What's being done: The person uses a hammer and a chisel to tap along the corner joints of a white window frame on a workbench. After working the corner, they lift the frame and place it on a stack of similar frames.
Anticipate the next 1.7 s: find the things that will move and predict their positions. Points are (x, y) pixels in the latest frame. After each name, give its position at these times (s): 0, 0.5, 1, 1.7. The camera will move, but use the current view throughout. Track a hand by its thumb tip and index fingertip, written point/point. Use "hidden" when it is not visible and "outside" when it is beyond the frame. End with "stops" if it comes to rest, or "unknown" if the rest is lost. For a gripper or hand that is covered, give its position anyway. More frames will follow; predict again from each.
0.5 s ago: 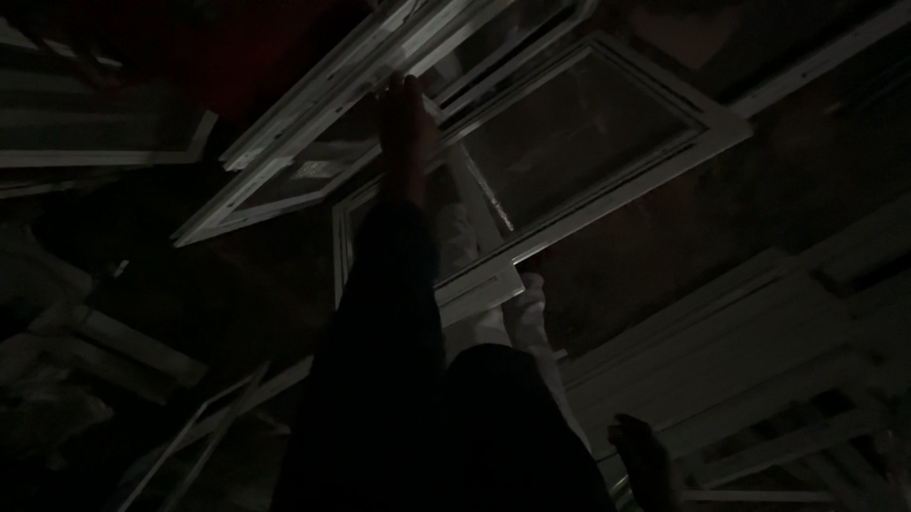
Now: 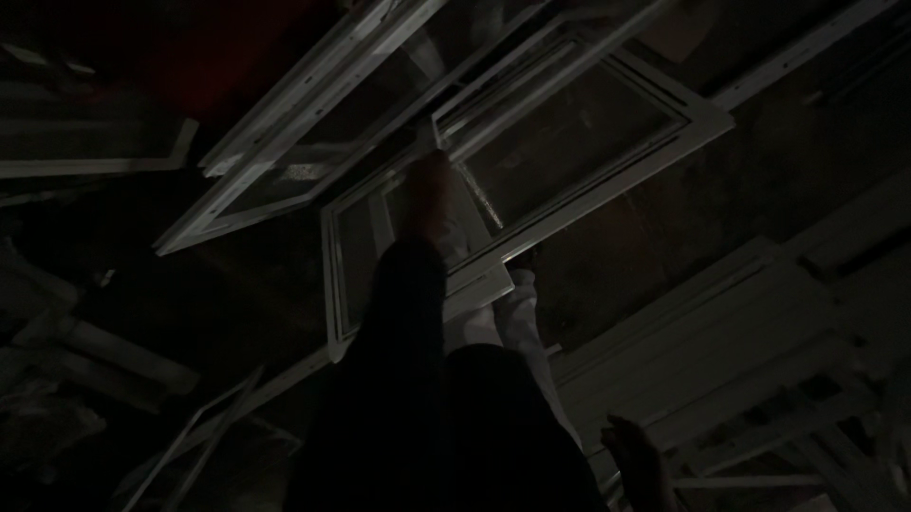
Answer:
small white window frame: (538, 68) (541, 94) (540, 87) (555, 59)
left hand: (454, 157)/(452, 159) (462, 176)/(457, 177) (464, 170)/(463, 167) (535, 130)/(532, 104)
right hand: (608, 423)/(604, 407) (606, 423)/(603, 405) (610, 421)/(605, 407) (567, 328)/(573, 304)

